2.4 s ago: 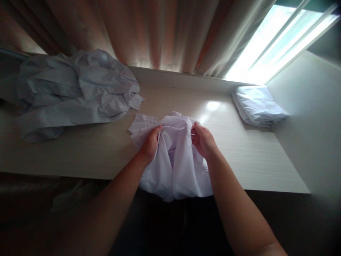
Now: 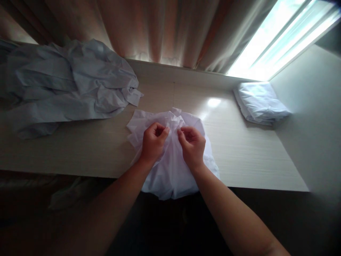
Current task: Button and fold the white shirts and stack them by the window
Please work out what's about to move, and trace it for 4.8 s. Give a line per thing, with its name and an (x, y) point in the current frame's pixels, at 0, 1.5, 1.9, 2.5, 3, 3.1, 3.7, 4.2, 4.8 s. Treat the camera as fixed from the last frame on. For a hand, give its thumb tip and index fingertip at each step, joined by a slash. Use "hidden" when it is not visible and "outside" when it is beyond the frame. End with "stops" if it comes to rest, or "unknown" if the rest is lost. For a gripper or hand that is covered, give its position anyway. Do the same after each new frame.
left hand: (171, 128)/(167, 134) (174, 131)/(172, 137) (175, 132)/(173, 136) (174, 133)/(173, 136) (175, 135)/(173, 138) stops
right hand: (178, 132)/(179, 132) (176, 135)/(177, 133) (175, 135)/(177, 133) (177, 135)/(175, 133) (175, 136)/(175, 135) (175, 137)/(175, 135) (175, 137)/(173, 136) (175, 137)/(173, 137) (177, 136)/(176, 134)

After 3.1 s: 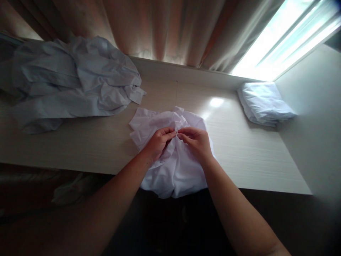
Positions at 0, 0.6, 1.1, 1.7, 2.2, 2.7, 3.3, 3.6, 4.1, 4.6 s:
left hand: (178, 134)/(176, 137) (177, 133)/(174, 138) (177, 131)/(176, 138) (177, 132)/(175, 139) (177, 132)/(176, 138) (178, 132)/(176, 138) (176, 133)/(177, 138) (178, 135)/(178, 138) (176, 139)/(175, 144) (176, 138)/(176, 144)

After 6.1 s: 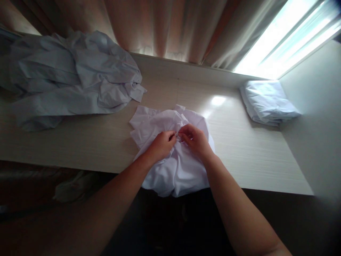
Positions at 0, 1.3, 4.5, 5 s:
white button-up shirt: (176, 151) (176, 152) (176, 163) (177, 166)
right hand: (181, 136)/(180, 135) (178, 134)/(181, 134) (183, 141)/(187, 144) (187, 142)/(193, 146)

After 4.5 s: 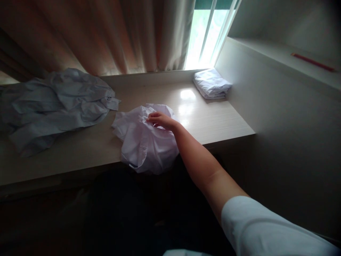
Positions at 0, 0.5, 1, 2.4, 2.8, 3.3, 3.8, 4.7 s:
white button-up shirt: (148, 137) (149, 139) (148, 138) (150, 131) (140, 131) stops
right hand: (146, 121)/(151, 123) (150, 121)/(155, 123) (149, 119)/(156, 122) (159, 111)/(167, 110) (139, 118)/(141, 117) (142, 116)/(142, 114) (140, 117)/(140, 114) (140, 115)/(145, 119)

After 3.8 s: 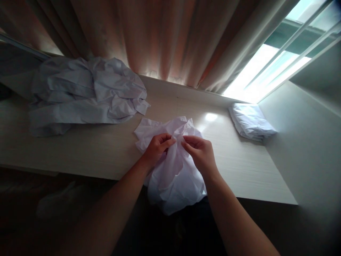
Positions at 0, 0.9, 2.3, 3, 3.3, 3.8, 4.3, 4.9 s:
left hand: (177, 141)/(174, 144) (179, 145)/(175, 146) (178, 143)/(173, 146) (179, 144)/(179, 145) (178, 145)/(178, 145) (178, 146)/(178, 147) stops
right hand: (181, 144)/(180, 139) (182, 142)/(184, 147) (182, 146)/(180, 144) (181, 146)/(180, 144) (181, 146)/(180, 145) stops

